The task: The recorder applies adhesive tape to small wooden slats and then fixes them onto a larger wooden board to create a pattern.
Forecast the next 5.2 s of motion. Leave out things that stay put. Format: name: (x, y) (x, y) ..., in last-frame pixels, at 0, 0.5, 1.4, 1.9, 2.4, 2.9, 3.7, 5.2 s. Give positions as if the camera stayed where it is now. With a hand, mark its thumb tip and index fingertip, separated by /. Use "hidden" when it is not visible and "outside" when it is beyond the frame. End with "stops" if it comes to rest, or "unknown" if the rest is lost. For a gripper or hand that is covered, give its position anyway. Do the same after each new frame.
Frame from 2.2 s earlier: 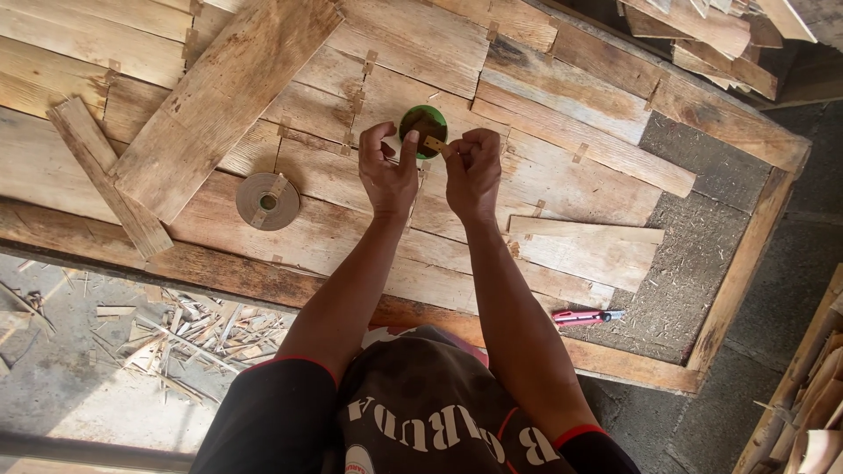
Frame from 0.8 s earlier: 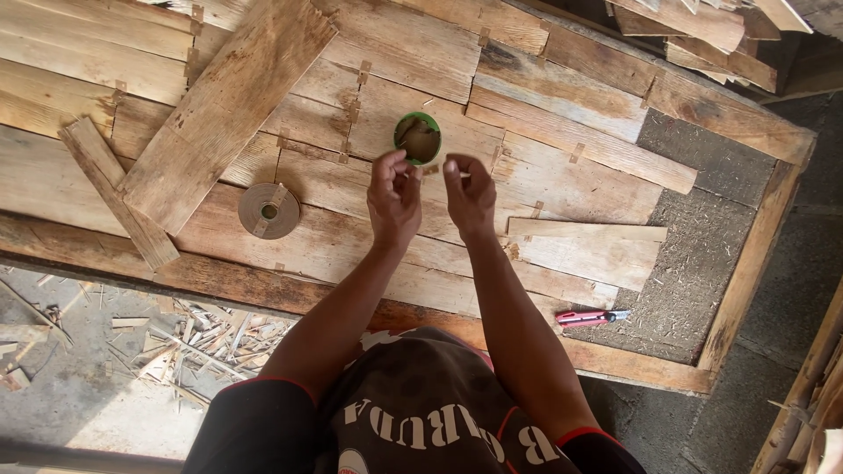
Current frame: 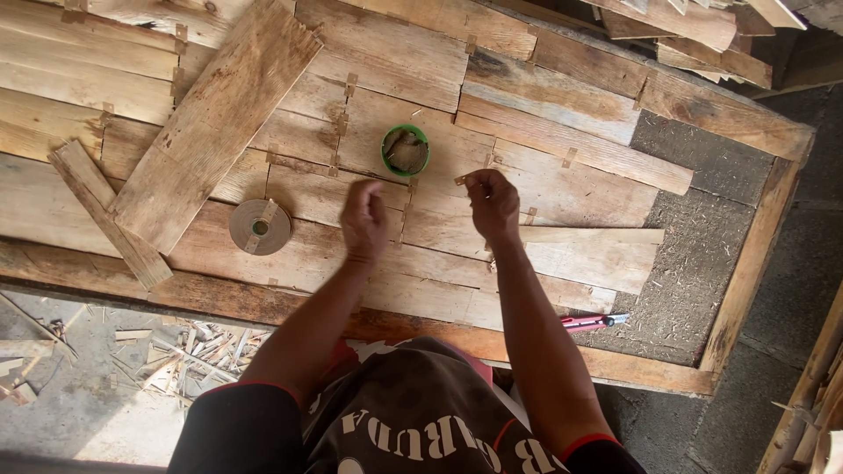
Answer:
small brown tape strip: (462, 180) (470, 119) (456, 87) (454, 113) (449, 115) stops
left hand: (370, 189)/(379, 184) (374, 112)/(381, 82) (384, 115)/(391, 85) stops
right hand: (469, 179)/(466, 181) (479, 117)/(479, 119) (464, 85)/(466, 86) (458, 111)/(462, 112) (454, 114)/(457, 115) (455, 117)/(457, 120) (445, 122)/(454, 122) (450, 115)/(471, 113)

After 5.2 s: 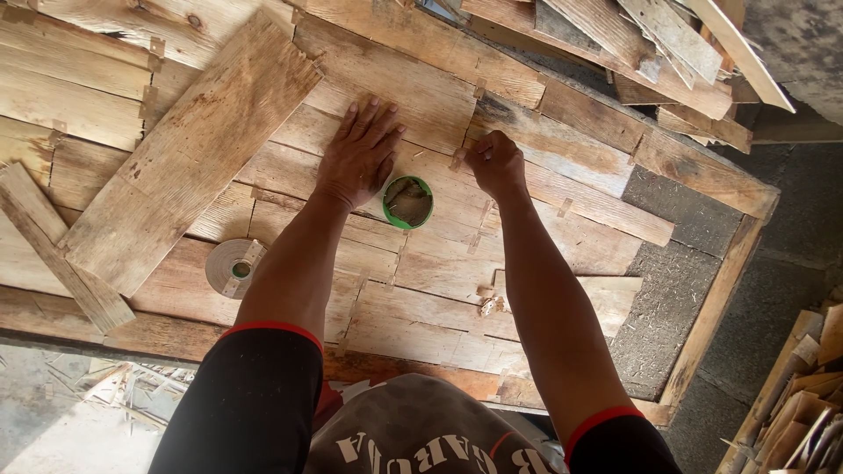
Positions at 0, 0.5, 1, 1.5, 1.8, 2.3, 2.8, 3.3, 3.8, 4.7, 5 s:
green cup with sponge: (407, 201) (407, 201) (407, 201) (407, 201) (407, 201) (407, 201) (407, 201) (407, 201) (402, 193) (444, 136) (456, 130)
right hand: (458, 154)/(479, 153) (456, 152)/(478, 150) (448, 165)/(472, 151) (458, 141)/(477, 146) (451, 149)/(476, 145) (448, 163)/(470, 146) (466, 136)/(474, 139) (479, 142)/(483, 142) (381, 226)/(411, 158) (423, 173)/(480, 109) (447, 193)/(486, 150)

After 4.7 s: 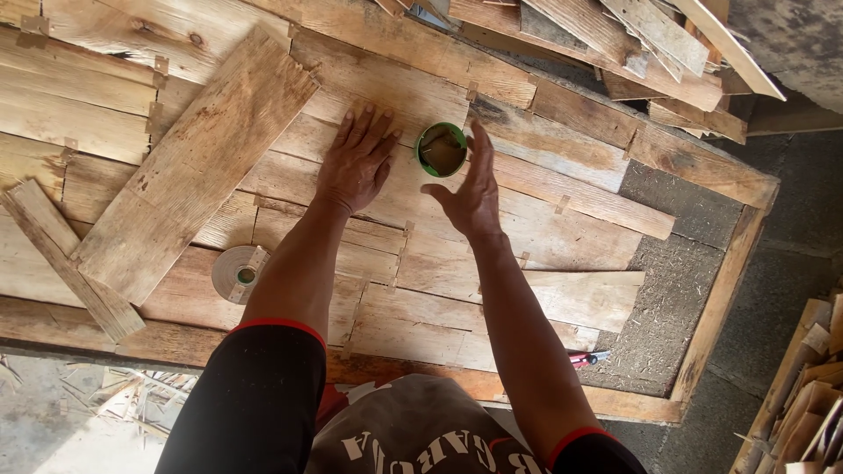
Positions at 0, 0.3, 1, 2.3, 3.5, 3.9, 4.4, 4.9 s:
green cup with sponge: (441, 150) (462, 148) stops
small brown tape strip: hidden hidden hidden (509, 310) (481, 351) (479, 337) (483, 257) (482, 169)
left hand: (392, 159)/(400, 128) (396, 158)/(400, 127) (378, 148)/(400, 122) (381, 388)/(365, 367) (475, 348)/(473, 346) (478, 340)/(474, 340) (478, 258)/(477, 262) (473, 170)/(479, 169)
right hand: (422, 186)/(474, 123) (446, 205)/(483, 162) (451, 310)/(461, 291) (510, 303)/(513, 300) (489, 361)/(490, 351) (485, 337)/(485, 334) (488, 257)/(488, 254) (487, 170)/(487, 169)

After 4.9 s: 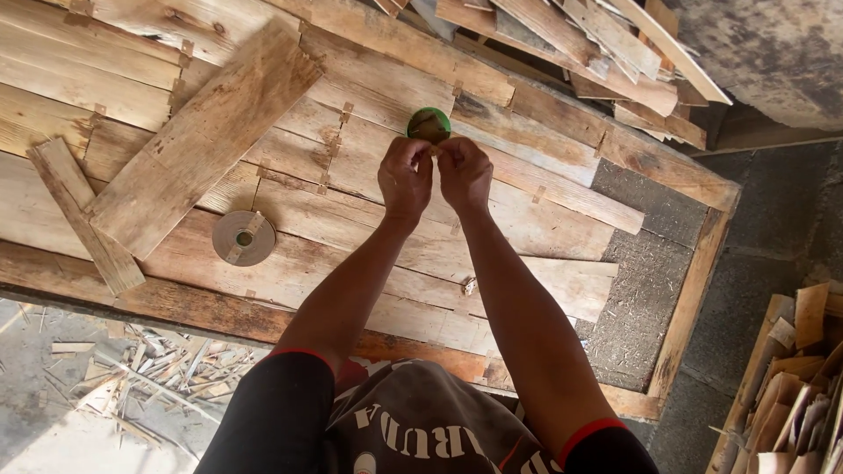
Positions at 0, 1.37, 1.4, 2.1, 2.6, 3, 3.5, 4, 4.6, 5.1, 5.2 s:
small brown tape strip: (435, 149) (430, 145) (430, 146) (421, 144) (421, 145) (416, 150) (414, 193) (460, 151) (447, 116) stops
left hand: (425, 148)/(430, 147) (417, 143)/(401, 129) (419, 145)/(405, 128) (414, 147)/(395, 131) (415, 146)/(396, 127) (409, 155)/(389, 144) (414, 194)/(399, 183) (388, 216)/(361, 189) (395, 218)/(367, 188) stops
right hand: (441, 152)/(441, 151) (443, 148)/(459, 128) (442, 148)/(456, 127) (451, 142)/(460, 121) (424, 143)/(444, 135) (442, 138)/(452, 132) (424, 190)/(425, 188) (466, 144)/(465, 147) (450, 116)/(454, 115) stops

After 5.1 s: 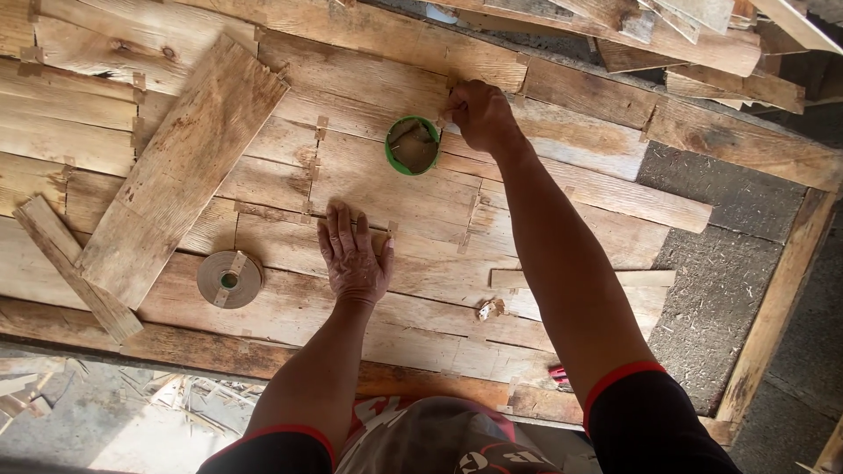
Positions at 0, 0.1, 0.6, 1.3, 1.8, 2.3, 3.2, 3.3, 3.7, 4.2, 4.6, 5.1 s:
right hand: (448, 114)/(453, 112) (450, 113)/(455, 116) (443, 132)/(452, 127) (436, 128)/(451, 112) (439, 130)/(454, 115) (437, 125)/(451, 112) (434, 116)/(455, 94) (436, 119)/(458, 96) (437, 112)/(456, 93) (435, 122)/(458, 96) (438, 123)/(455, 88) (440, 136)/(454, 97)

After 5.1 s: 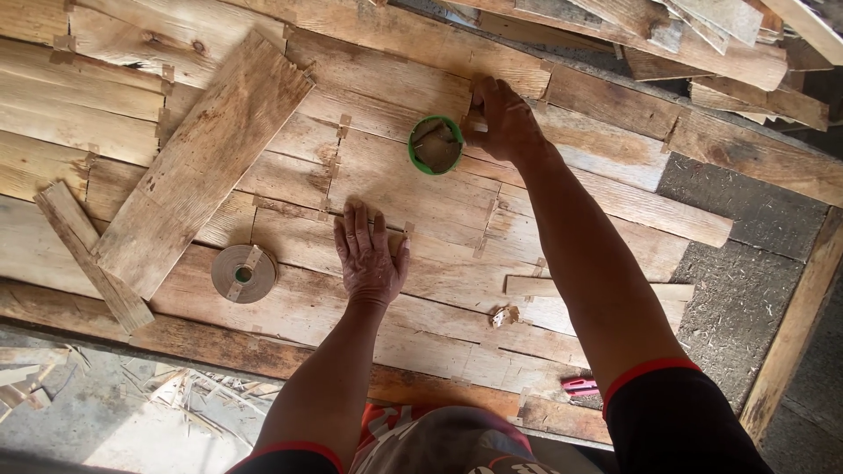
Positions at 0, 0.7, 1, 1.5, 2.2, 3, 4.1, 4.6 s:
left hand: (406, 240)/(375, 210) (407, 240)/(376, 211) (407, 240)/(376, 208) (408, 240)/(376, 208) (408, 240)/(377, 206) (405, 237)/(375, 206) (409, 236)/(370, 196) (398, 257)/(371, 220)
right hand: (459, 142)/(475, 103) (459, 122)/(486, 97) (458, 124)/(483, 98) (466, 117)/(486, 99) (460, 132)/(485, 100) (473, 129)/(475, 107) (514, 323)/(515, 316) (516, 305)/(518, 297)

